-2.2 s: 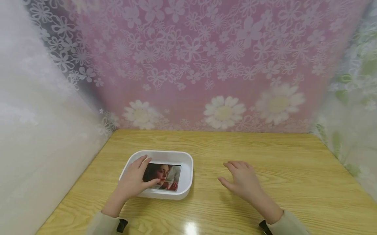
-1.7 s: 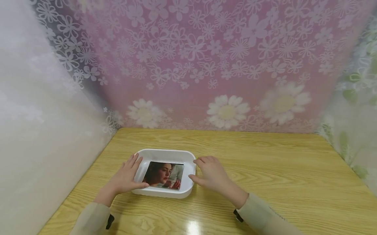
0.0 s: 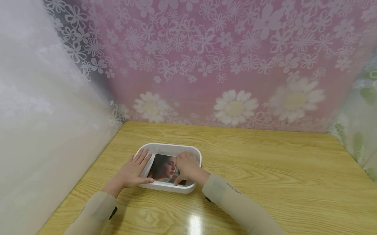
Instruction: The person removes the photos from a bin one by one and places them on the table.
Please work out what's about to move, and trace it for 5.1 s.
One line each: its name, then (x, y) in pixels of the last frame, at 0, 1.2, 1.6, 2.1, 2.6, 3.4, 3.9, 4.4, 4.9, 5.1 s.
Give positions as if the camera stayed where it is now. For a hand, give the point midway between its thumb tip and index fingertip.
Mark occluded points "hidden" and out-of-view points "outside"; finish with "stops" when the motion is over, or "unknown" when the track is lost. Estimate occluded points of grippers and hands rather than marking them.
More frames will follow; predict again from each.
photo of a woman's face: (168, 168) (176, 152) (212, 142) (225, 147) (225, 152) (225, 156) stops
right hand: (181, 171) (196, 149) (228, 147) (239, 153) (239, 158) (239, 162) (237, 161) (229, 152) (206, 155) (193, 156)

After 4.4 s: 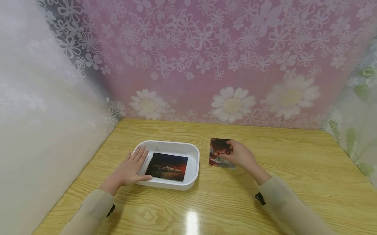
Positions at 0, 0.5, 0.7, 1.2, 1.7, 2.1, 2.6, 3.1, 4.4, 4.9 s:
dark photo of a ship at dusk: (167, 167) (167, 167) (167, 167) (167, 167) (167, 167) (166, 167) (167, 167) (167, 165) (173, 150) (210, 141)
right hand: (227, 149) (204, 152) (191, 153) (176, 161) (179, 167) (180, 169) (181, 169) (181, 165) (194, 146) (229, 143)

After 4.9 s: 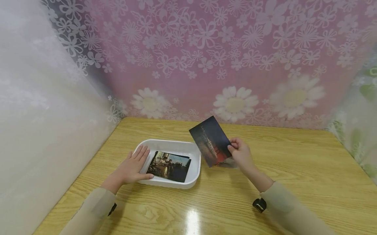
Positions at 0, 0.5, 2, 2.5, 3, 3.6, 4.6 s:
dark photo of a ship at dusk: (211, 141) (245, 144) (259, 155) stops
right hand: (231, 144) (264, 148) (274, 164) (274, 166) (262, 154) (220, 154) (177, 166)

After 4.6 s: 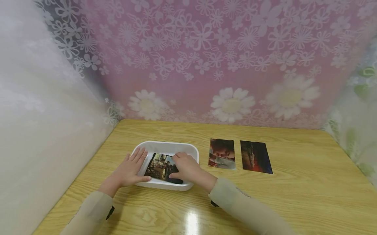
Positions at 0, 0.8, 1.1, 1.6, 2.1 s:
right hand: (175, 167) (181, 175) stops

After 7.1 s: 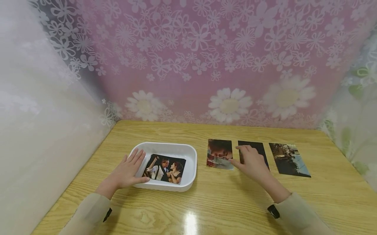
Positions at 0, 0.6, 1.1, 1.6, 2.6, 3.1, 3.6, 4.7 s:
photo of a dancing couple: (164, 169) (164, 169) (164, 169) (164, 169) (163, 170) (162, 168) (164, 160) (226, 181)
right hand: (237, 153) (188, 158) (172, 165) (174, 171) (178, 175) (174, 159) (184, 151) (243, 191)

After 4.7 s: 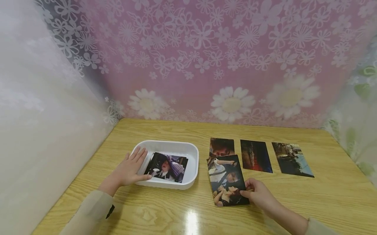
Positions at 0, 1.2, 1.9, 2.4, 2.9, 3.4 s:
photo of a dancing couple: (227, 180) (224, 196) stops
right hand: (245, 190) (241, 202) (231, 186) (202, 167) (178, 163) (178, 169)

